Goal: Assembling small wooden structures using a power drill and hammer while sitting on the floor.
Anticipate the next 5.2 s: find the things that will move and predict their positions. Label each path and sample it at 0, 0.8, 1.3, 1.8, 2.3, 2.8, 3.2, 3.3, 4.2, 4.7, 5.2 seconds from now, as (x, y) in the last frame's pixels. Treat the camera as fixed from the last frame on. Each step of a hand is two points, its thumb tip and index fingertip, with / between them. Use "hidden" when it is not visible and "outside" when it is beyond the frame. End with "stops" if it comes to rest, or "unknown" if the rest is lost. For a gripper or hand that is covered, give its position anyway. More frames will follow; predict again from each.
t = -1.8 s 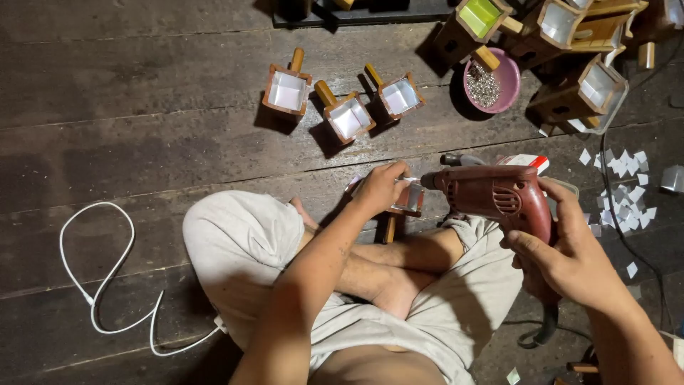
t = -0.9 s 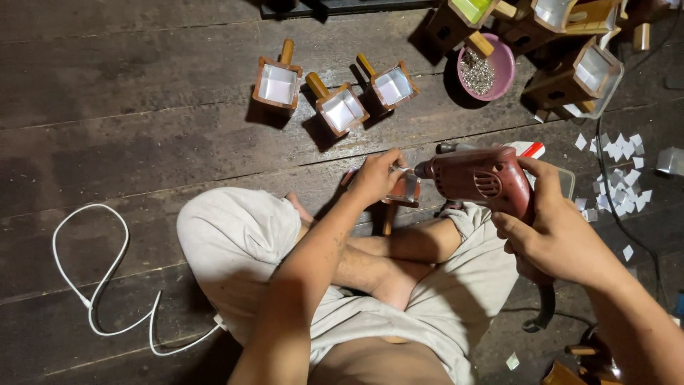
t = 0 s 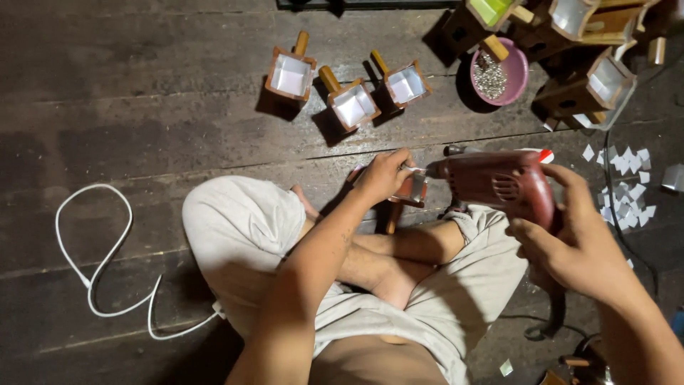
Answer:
red power drill: (500, 183) (494, 185) (495, 184) (495, 182) (495, 182) (496, 182) (493, 182) (492, 182) (606, 224) (541, 331) (507, 328)
left hand: (406, 174)/(408, 165) (394, 178)/(399, 161) (395, 176)/(399, 162) (395, 178)/(398, 162) (395, 177)/(398, 162) (392, 175)/(398, 161) (392, 172)/(397, 158) (392, 172)/(395, 158) (401, 169)/(397, 156) (406, 171)/(406, 157) (406, 170)/(406, 161)
right hand: (520, 232)/(542, 165) (507, 234)/(525, 173) (508, 232)/(527, 173) (508, 231)/(529, 175) (507, 230)/(529, 174) (508, 230)/(530, 173) (504, 229)/(526, 175) (502, 227)/(525, 175) (605, 278)/(657, 229) (558, 359)/(552, 342) (504, 331)/(523, 341)

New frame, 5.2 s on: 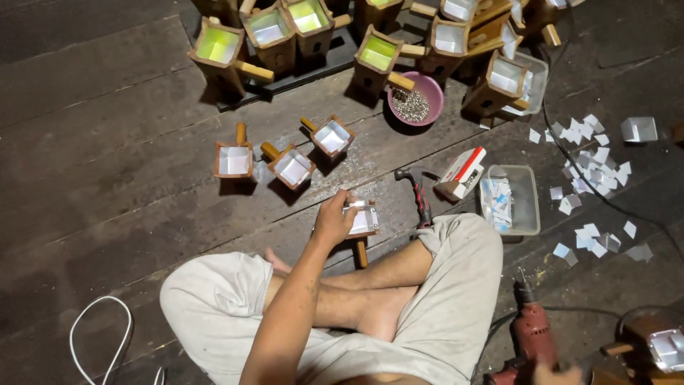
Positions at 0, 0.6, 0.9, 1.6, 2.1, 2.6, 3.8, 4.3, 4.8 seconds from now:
red power drill: (535, 338) hidden hidden hidden hidden (521, 298) stops
claw hammer with red and black handle: (419, 194) (419, 194) (419, 194) (419, 194) (419, 194) (419, 194) (413, 172) (402, 176) (396, 186)
small wooden box with peg and white lining: (361, 219) (366, 215) (368, 214) (365, 210) (365, 210) (364, 211) (363, 209) (361, 207) (360, 203)
left hand: (356, 211)/(351, 204) (360, 207)/(353, 203) (361, 206)/(354, 202) (359, 202)/(353, 200) (360, 203)/(353, 199) (361, 201)/(354, 197) (359, 197)/(349, 197) (357, 198)/(347, 195) (351, 197)/(347, 197)
right hand: (541, 344)/(568, 350) (471, 181)/(473, 185) (465, 178)/(473, 176) (464, 173)/(465, 168) (466, 172)/(468, 164) (407, 195)/(414, 190) (403, 181)/(418, 173) (394, 197)/(406, 168) (393, 223)/(398, 210)

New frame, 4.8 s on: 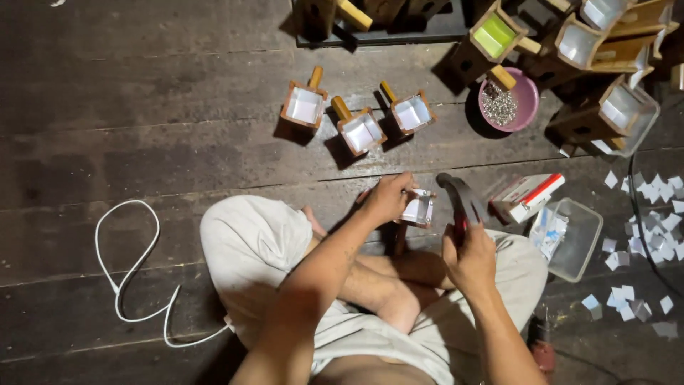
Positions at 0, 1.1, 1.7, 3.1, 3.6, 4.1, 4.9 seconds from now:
claw hammer with red and black handle: (462, 205) (474, 197) (451, 221) stops
right hand: (445, 242)/(456, 230) (460, 221)/(481, 201) (538, 218)/(537, 212) (444, 200)/(442, 194) (420, 198)/(423, 195) (417, 193)/(416, 192) (424, 193)/(431, 192)

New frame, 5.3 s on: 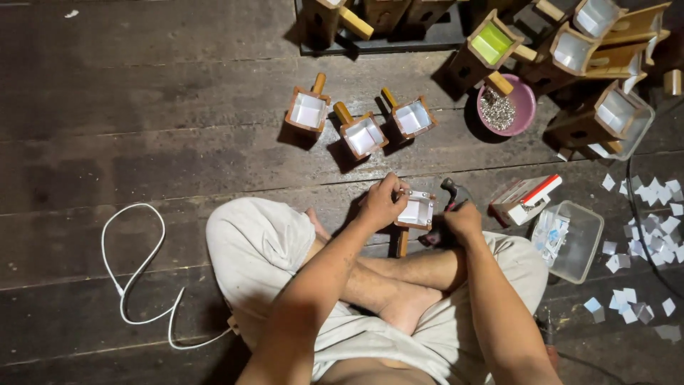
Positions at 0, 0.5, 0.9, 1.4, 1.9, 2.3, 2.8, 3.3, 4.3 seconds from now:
claw hammer with red and black handle: (453, 201) (465, 212) (439, 212) (440, 213) (437, 215) (443, 219) (458, 209) (440, 215) (440, 215)
small wooden box with peg and white lining: (415, 210) (412, 208) (414, 206) (414, 207) (412, 210) (414, 212) (416, 221) (418, 224) (416, 216)
left hand: (405, 198)/(396, 192) (402, 200)/(393, 192) (402, 199)/(395, 193) (402, 198)/(394, 193) (402, 201)/(394, 195) (403, 201)/(396, 194) (416, 204)/(417, 194) (416, 214)/(414, 190) (405, 207)/(410, 191)
right hand: (441, 212)/(451, 212) (446, 240)/(473, 220) (419, 239)/(435, 223) (419, 240)/(433, 226) (416, 241)/(431, 222) (426, 244)/(448, 216) (449, 216)/(462, 204) (560, 254)/(565, 246) (581, 256)/(583, 250)

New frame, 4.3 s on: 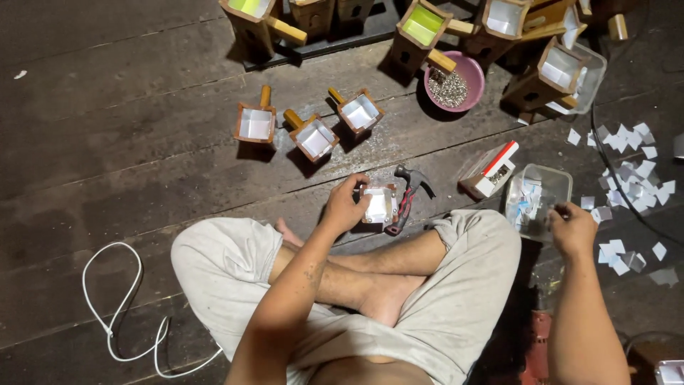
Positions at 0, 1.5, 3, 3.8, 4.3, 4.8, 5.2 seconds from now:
red power drill: (538, 344) (538, 344) (538, 344) (531, 346) (541, 352) (483, 289) (388, 185)
small white plastic strip: (558, 214) (373, 188) (375, 189) (376, 190) stops
left hand: (365, 198)/(367, 182) (369, 193)/(371, 178) (376, 196)/(376, 179) (376, 196)/(377, 180) (375, 198)/(374, 184) stops
right hand: (552, 215)/(555, 209) (383, 191)/(382, 179) (389, 191)/(390, 173) (540, 352)/(552, 375) (550, 376)/(544, 360) unknown

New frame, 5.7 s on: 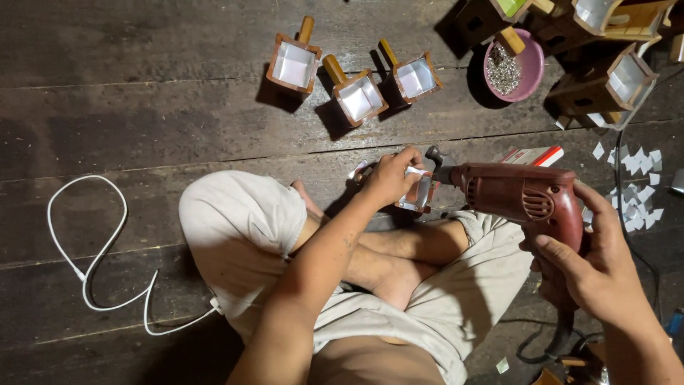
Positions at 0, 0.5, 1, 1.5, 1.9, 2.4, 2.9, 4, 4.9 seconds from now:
red power drill: (526, 198) (525, 194) (515, 194) (506, 188) (503, 189) (524, 193) (506, 195) (504, 189) (496, 186)
left hand: (417, 175)/(416, 166) (419, 176)/(417, 169) (418, 173)/(420, 165) (415, 175)/(418, 165) (417, 175)/(418, 166) (414, 173)/(414, 165) (416, 176)/(410, 160) (414, 174)/(410, 160) (401, 170)/(409, 159)
right hand: (545, 246)/(569, 184) (544, 243)/(568, 182) (535, 240)/(563, 180) (533, 236)/(559, 174) (530, 237)/(555, 175) (554, 245)/(583, 178) (526, 244)/(552, 182) (526, 237)/(550, 178) (518, 230)/(542, 173)

